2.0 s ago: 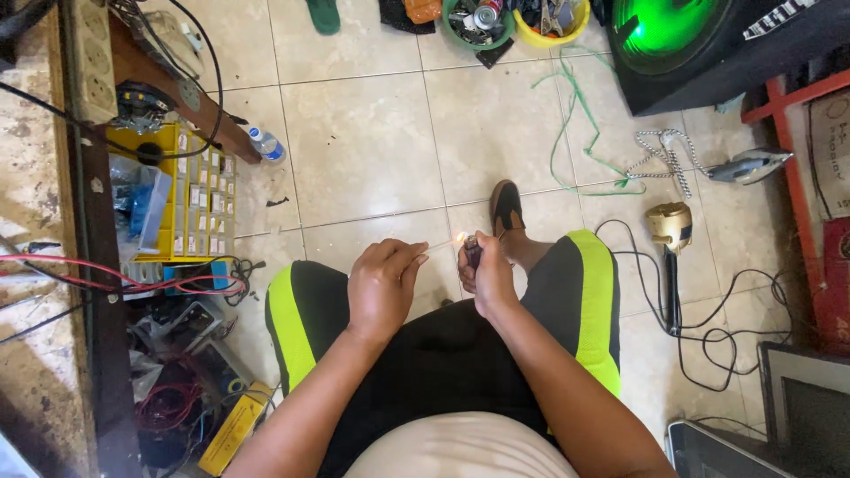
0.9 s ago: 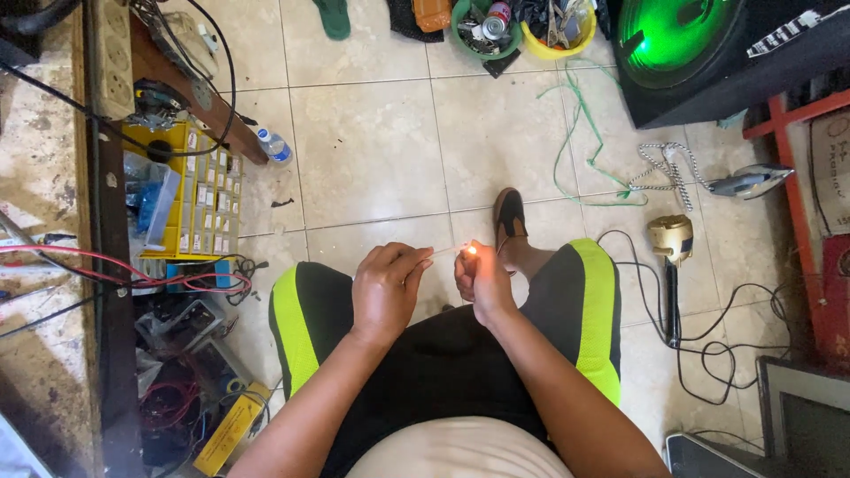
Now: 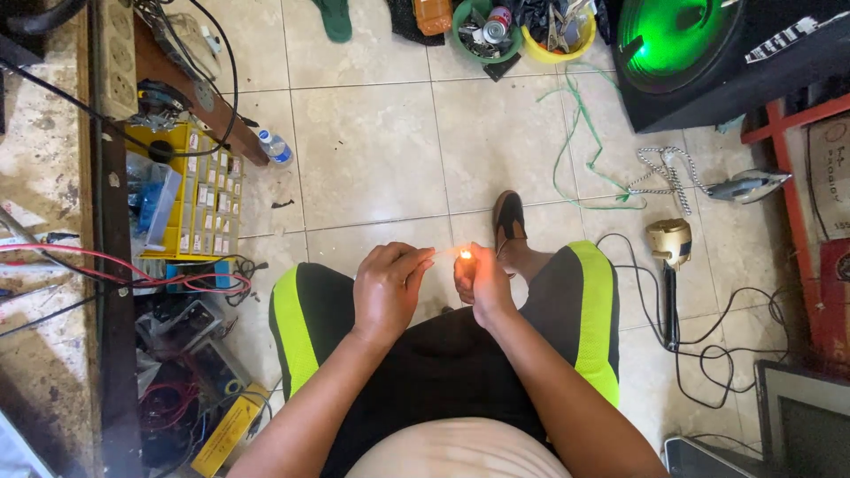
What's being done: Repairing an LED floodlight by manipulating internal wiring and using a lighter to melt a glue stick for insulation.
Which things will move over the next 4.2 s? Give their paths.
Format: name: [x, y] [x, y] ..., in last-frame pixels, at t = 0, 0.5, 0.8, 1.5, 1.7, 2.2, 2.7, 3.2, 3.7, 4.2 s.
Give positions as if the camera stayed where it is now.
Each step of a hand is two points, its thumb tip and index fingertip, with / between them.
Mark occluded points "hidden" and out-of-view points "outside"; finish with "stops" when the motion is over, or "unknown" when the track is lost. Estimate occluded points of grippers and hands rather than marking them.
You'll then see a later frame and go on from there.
translucent purple lighter: [467, 270] [471, 266] [470, 265] [470, 266] [471, 265] [322, 256] outside outside stops
white hot glue stick: [440, 252] [442, 253] [443, 251] [442, 252] [441, 253] [269, 394] outside outside outside outside
left hand: [429, 259]/[430, 254] [429, 261]/[430, 256] [432, 261]/[433, 254] [434, 260]/[435, 255] [430, 262]/[432, 257] [262, 428]/[283, 392] outside outside outside outside
right hand: [472, 242]/[465, 283] [478, 243]/[466, 277] [473, 243]/[466, 277] [476, 243]/[459, 276] [479, 241]/[465, 274] [329, 255]/[327, 248] outside outside outside outside

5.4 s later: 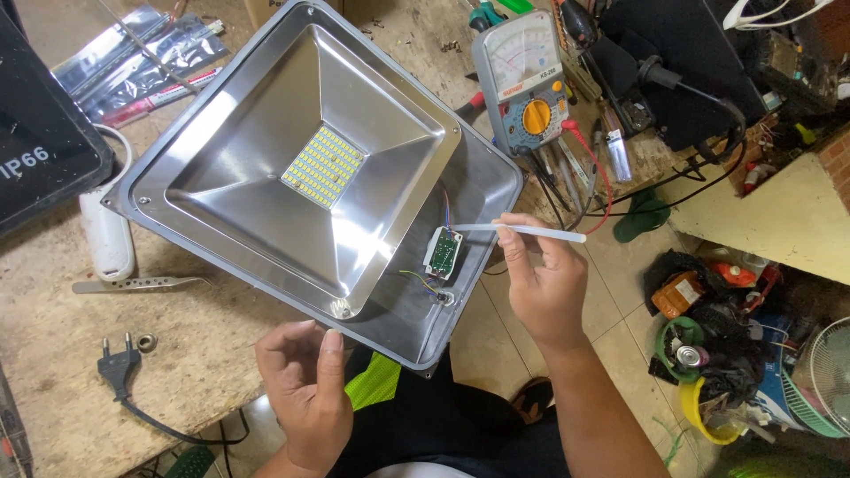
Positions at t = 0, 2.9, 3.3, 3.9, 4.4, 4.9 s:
white hot glue stick: [521, 230] outside stops
open grey LED floodlight housing: [325, 183] [325, 183] [342, 199] [350, 195] [344, 196] [331, 194]
right hand: [507, 234]/[501, 222] outside [565, 308]/[568, 294] [511, 336]/[512, 326] stops

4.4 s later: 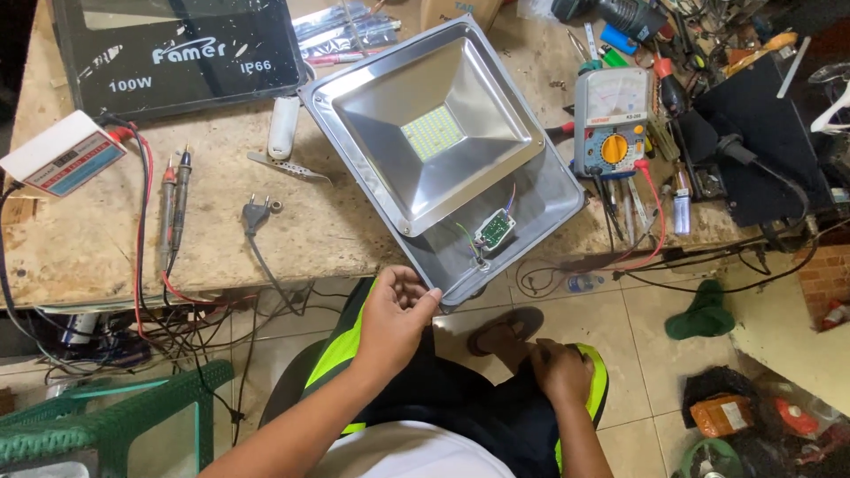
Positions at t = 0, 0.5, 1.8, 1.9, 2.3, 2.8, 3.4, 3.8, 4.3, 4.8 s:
left hand: [436, 292]/[420, 283] [401, 278]/[389, 268] [431, 264]/[424, 238] [433, 266]/[425, 235] [439, 267]/[424, 232] [289, 223]/[288, 211] [284, 213]/[285, 197] [270, 220]/[276, 210] [275, 230]/[287, 221] [297, 225]/[292, 208]
right hand: [533, 346]/[536, 343] [533, 344]/[537, 341] [522, 330]/[528, 336] [523, 332]/[526, 336] [521, 328]/[526, 333] [524, 325]/[527, 335] [525, 333]/[531, 335] [514, 318]/[506, 320] [495, 334]/[491, 327] [481, 347]/[478, 333]

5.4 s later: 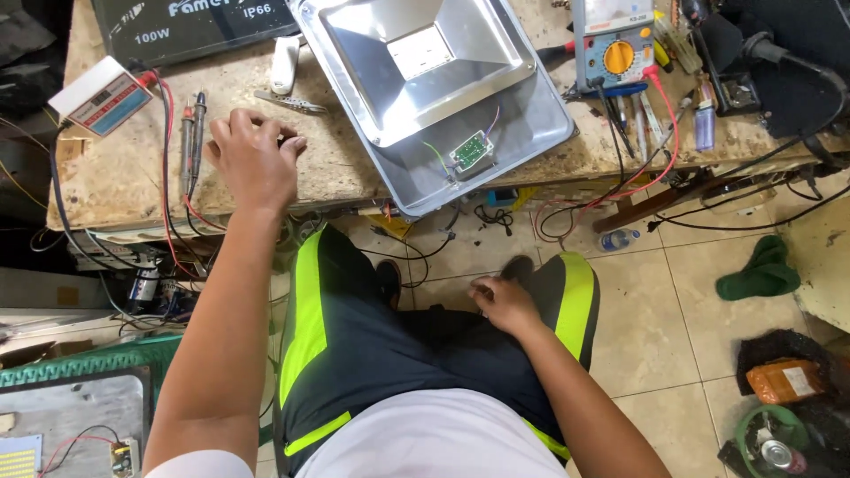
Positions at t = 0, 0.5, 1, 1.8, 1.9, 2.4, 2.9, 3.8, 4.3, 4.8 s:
open grey LED floodlight housing: [432, 80] [432, 80] [432, 80] [436, 87] [434, 85] [433, 81] [433, 80] [424, 98] stops
small metal gland nut: hidden hidden [352, 208] [318, 175] [320, 179] [347, 194] [344, 183] [339, 165] stops
left hand: [298, 142]/[288, 139] [330, 149]/[316, 153] [360, 212]/[353, 212] [329, 173]/[321, 168] [330, 178]/[322, 172] [354, 195]/[346, 186] [339, 171]/[336, 162] [419, 245]/[415, 235] [435, 262]/[426, 254] [432, 268]/[429, 259]
right hand: [473, 292]/[473, 283] [466, 252]/[477, 234] [530, 177]/[539, 159] [513, 170]/[513, 163] [514, 161]/[514, 154] [503, 145]/[507, 133] [503, 144]/[508, 134] [470, 232]/[473, 234] [446, 272]/[444, 268] [471, 259]/[471, 260]

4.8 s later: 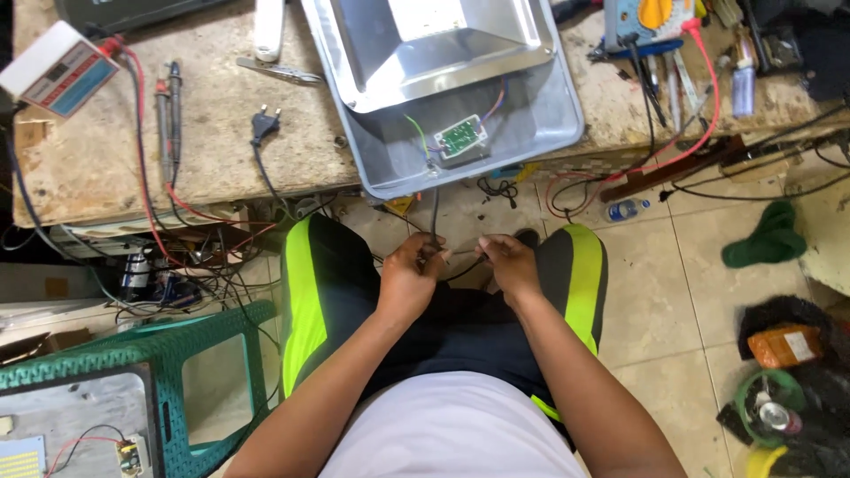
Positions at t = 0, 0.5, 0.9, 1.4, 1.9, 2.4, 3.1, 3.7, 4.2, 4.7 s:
small metal gland nut: [340, 141] [339, 145] [384, 215] [440, 300] [478, 268] [474, 285] [459, 280] [453, 273] [448, 268] [443, 251]
left hand: [445, 252]/[441, 243] [330, 163]/[333, 146] [369, 230]/[373, 233] [443, 307]/[435, 301] [447, 264]/[451, 254] [457, 271]/[453, 261] [455, 271]/[450, 261] [448, 271]/[443, 257] [441, 261]/[440, 258] [433, 248]/[435, 244]
right hand: [483, 238]/[482, 238] [482, 230]/[486, 225] [462, 273]/[463, 261] [442, 310]/[441, 294] [475, 278]/[483, 260] [468, 296]/[474, 274] [458, 285]/[463, 269] [449, 283]/[456, 265] [443, 278]/[448, 259] [442, 266]/[442, 244]

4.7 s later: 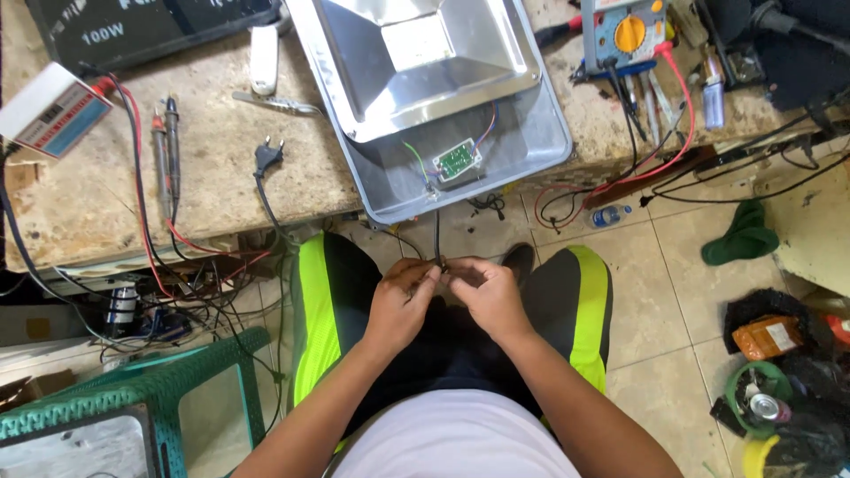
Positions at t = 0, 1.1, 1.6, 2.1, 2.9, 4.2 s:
open grey LED floodlight housing: [428, 82] [434, 72] [456, 91] [462, 94] [442, 89] [434, 87]
small metal gland nut: [444, 268] [450, 218] [486, 209] hidden hidden hidden
left hand: [437, 266]/[437, 262] [391, 225]/[403, 218] [432, 230]/[444, 222] [460, 229]/[479, 224] stops
right hand: [444, 283]/[442, 262] [446, 226]/[463, 214] [489, 224]/[507, 205] [506, 199]/[528, 187] [512, 195]/[524, 180] [528, 189]/[530, 193]

